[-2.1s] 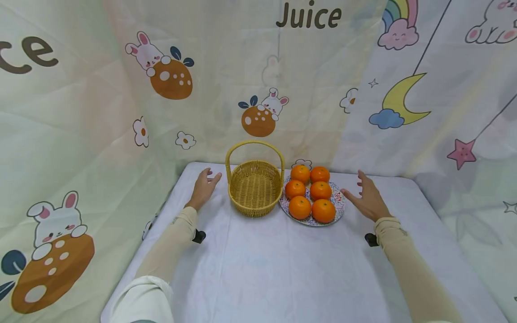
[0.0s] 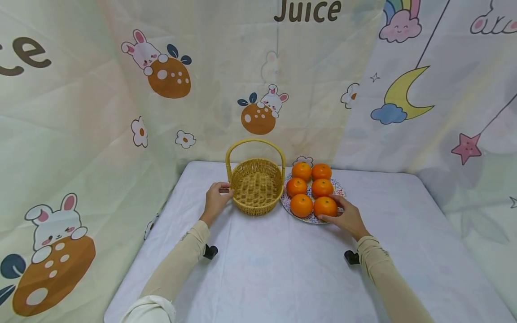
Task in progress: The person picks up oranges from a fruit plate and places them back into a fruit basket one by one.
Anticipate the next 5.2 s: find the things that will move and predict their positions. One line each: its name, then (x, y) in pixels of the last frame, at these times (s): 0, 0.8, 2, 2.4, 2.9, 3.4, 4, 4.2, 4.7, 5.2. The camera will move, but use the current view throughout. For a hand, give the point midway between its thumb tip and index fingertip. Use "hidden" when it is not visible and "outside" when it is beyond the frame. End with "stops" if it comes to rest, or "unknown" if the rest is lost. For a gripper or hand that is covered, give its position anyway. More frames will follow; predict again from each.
orange: (326, 207) (328, 208) (283, 185) (259, 186) (247, 192) (247, 194) (247, 195) stops
right hand: (327, 206) (331, 207) (284, 184) (260, 185) (247, 191) (247, 193) (247, 194) (248, 194) (251, 193) (271, 188)

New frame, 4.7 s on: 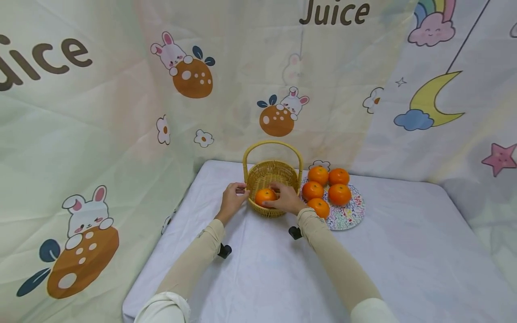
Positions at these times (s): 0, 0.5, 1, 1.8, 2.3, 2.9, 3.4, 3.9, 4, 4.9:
orange: (319, 208) (319, 208) (319, 208) (317, 211) (318, 211) (317, 211) (318, 207) (296, 194) (291, 191) (269, 173)
right hand: (267, 194) (288, 191) (316, 197) (321, 205) (319, 208) (319, 208) (321, 204) (298, 193) (293, 190) (271, 172)

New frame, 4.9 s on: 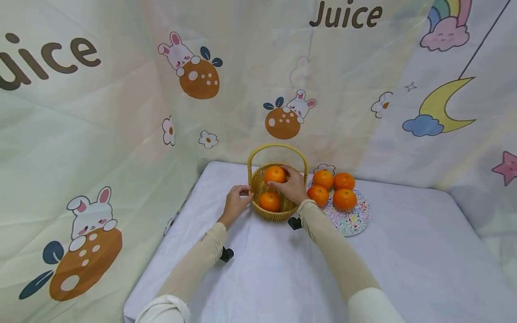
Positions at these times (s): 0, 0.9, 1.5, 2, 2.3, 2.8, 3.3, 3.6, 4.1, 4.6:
orange: (275, 176) (271, 181) (271, 185) stops
right hand: (276, 175) (272, 179) (274, 184) (274, 182) (275, 181) (292, 192) (336, 189) (351, 188) (350, 194) (347, 198)

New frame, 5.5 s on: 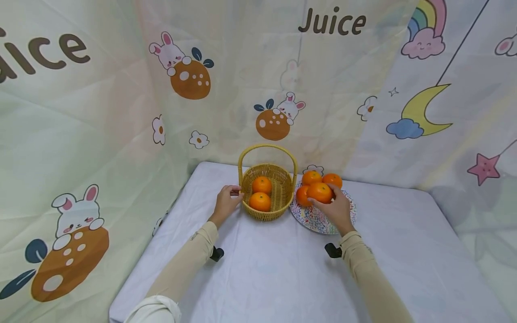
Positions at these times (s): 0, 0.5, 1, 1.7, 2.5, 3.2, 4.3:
orange: (320, 194) (296, 197) (284, 195) (281, 194) (276, 196) (275, 199) (276, 200)
right hand: (320, 192) (297, 195) (284, 193) (279, 192) (275, 194) (274, 198) (276, 194)

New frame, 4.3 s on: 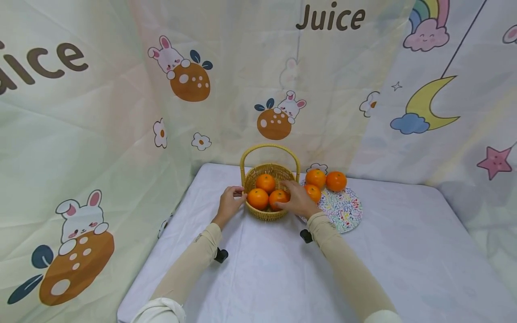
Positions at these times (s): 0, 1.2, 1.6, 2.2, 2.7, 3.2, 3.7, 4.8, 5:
orange: (312, 194) (310, 195) (310, 195) (310, 195) (312, 195) (310, 191) (299, 187) (276, 177) (275, 175)
right hand: (279, 193) (317, 193) (313, 191) (312, 192) (313, 193) (312, 189) (300, 185) (276, 176) (276, 174)

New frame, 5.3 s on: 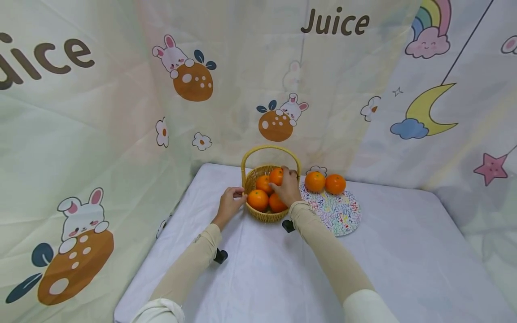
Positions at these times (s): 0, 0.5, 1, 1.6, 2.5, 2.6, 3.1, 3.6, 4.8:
right hand: (278, 175) (279, 176) (279, 177) (279, 179) (277, 179) (277, 180) (282, 190) (315, 188) (338, 183)

